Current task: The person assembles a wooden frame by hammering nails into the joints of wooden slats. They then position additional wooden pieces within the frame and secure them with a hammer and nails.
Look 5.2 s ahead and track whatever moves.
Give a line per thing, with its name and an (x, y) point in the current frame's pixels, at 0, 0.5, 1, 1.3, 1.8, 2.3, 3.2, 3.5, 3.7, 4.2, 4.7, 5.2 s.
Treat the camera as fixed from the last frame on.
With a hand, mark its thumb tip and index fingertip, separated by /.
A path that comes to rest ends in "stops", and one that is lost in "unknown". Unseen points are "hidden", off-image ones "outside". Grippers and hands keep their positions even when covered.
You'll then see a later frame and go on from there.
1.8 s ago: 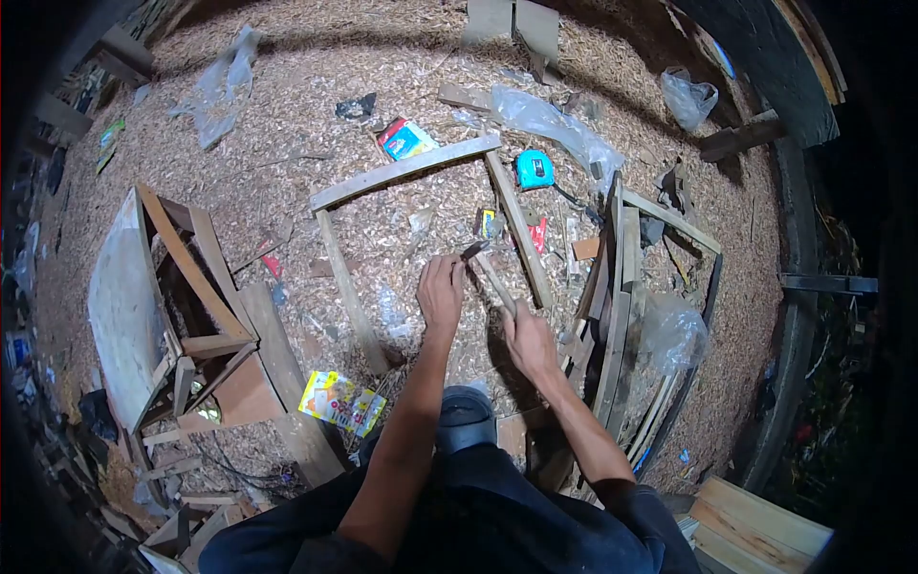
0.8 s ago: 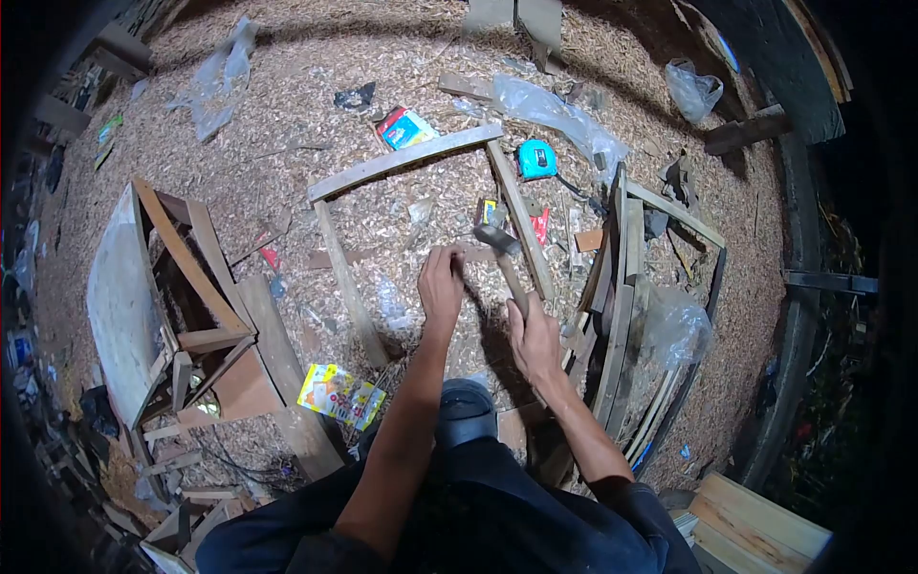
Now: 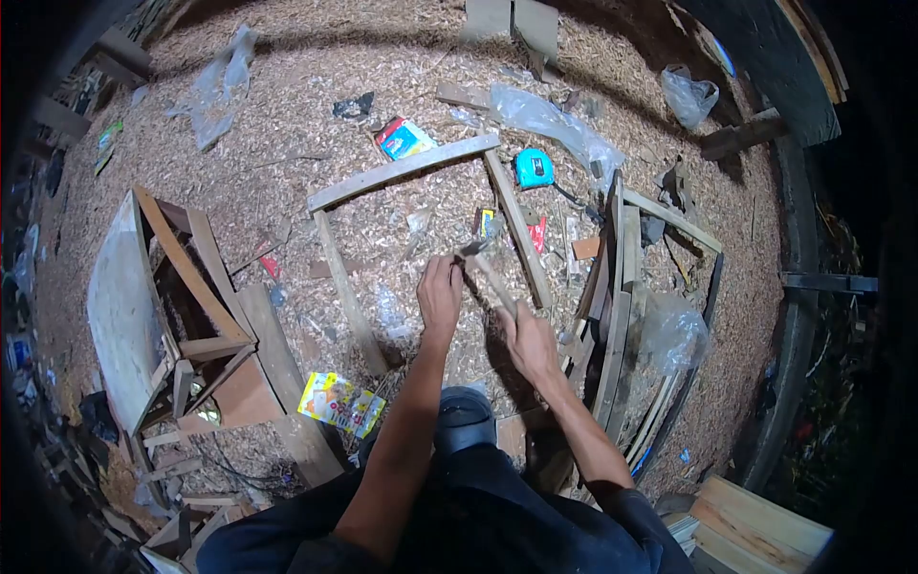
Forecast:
wooden-handled hammer: (495, 281) (490, 293) (521, 281) (488, 291) (507, 295) (487, 297) (491, 295) (492, 291) (520, 273) (486, 290) (503, 287) (511, 287)
left hand: (453, 264)/(454, 259) (455, 265)/(456, 259) (458, 271)/(455, 262) (452, 286)/(445, 284) stops

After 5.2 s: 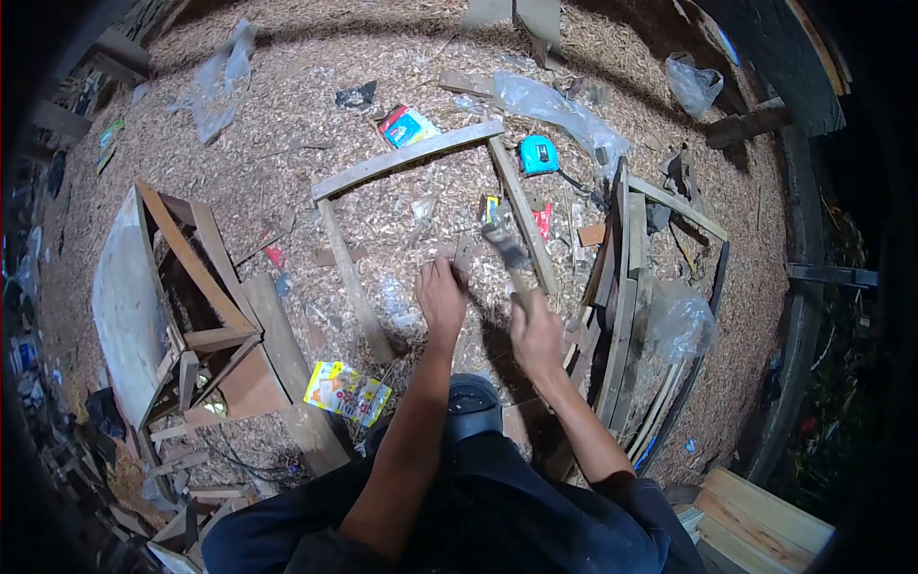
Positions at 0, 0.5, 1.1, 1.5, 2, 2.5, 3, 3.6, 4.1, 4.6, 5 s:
wooden-handled hammer: (516, 273) (498, 279) (528, 273) (524, 291) (526, 277) (495, 279) (500, 278) (514, 289) (507, 279) stops
loose wooden slat: (462, 258) (461, 259) (462, 255) (462, 255) (464, 255) (463, 262) (463, 261) (465, 265) (444, 320) (462, 261) (462, 268)
left hand: (455, 272)/(447, 270) (455, 263)/(448, 263) (455, 272)/(446, 265) (452, 269)/(443, 266) (454, 268)/(445, 265) (457, 269)/(449, 260) (453, 264)/(445, 263) (465, 266)/(451, 264) (464, 257)/(470, 246) (469, 254)/(455, 241) (472, 273)/(453, 267)
right hand: (510, 299)/(521, 301) (508, 303)/(522, 301) (519, 301)/(527, 300) (515, 311)/(528, 312) (513, 304)/(526, 301) (506, 303)/(521, 301) (511, 305)/(525, 307) (515, 319)/(521, 321) (508, 305)/(509, 309) (503, 313)/(506, 315) (499, 312)/(503, 307)

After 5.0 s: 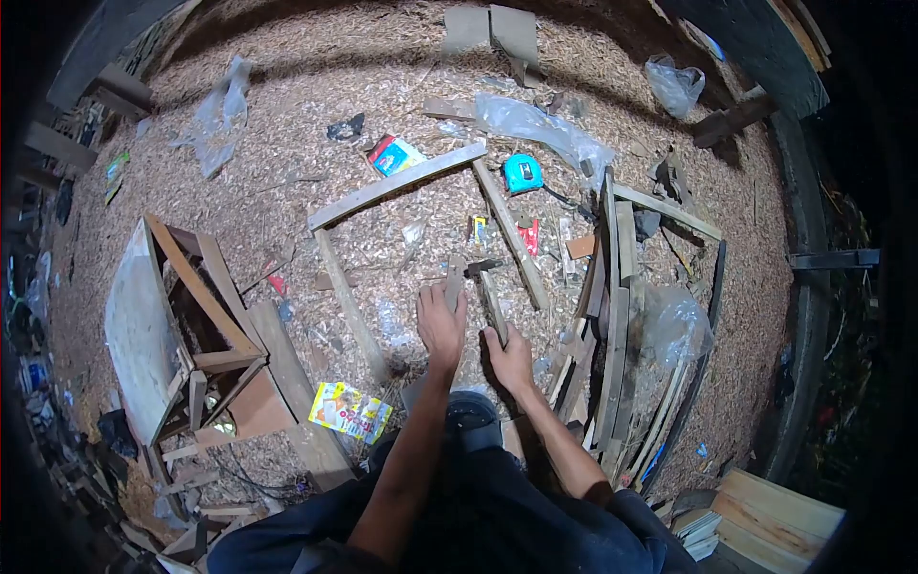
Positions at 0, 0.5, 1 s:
left hand: (463, 292)/(444, 288) (461, 295)/(447, 292) (436, 292)/(428, 285)
right hand: (490, 328)/(495, 324) (490, 324)/(502, 328) (500, 325)/(513, 328)

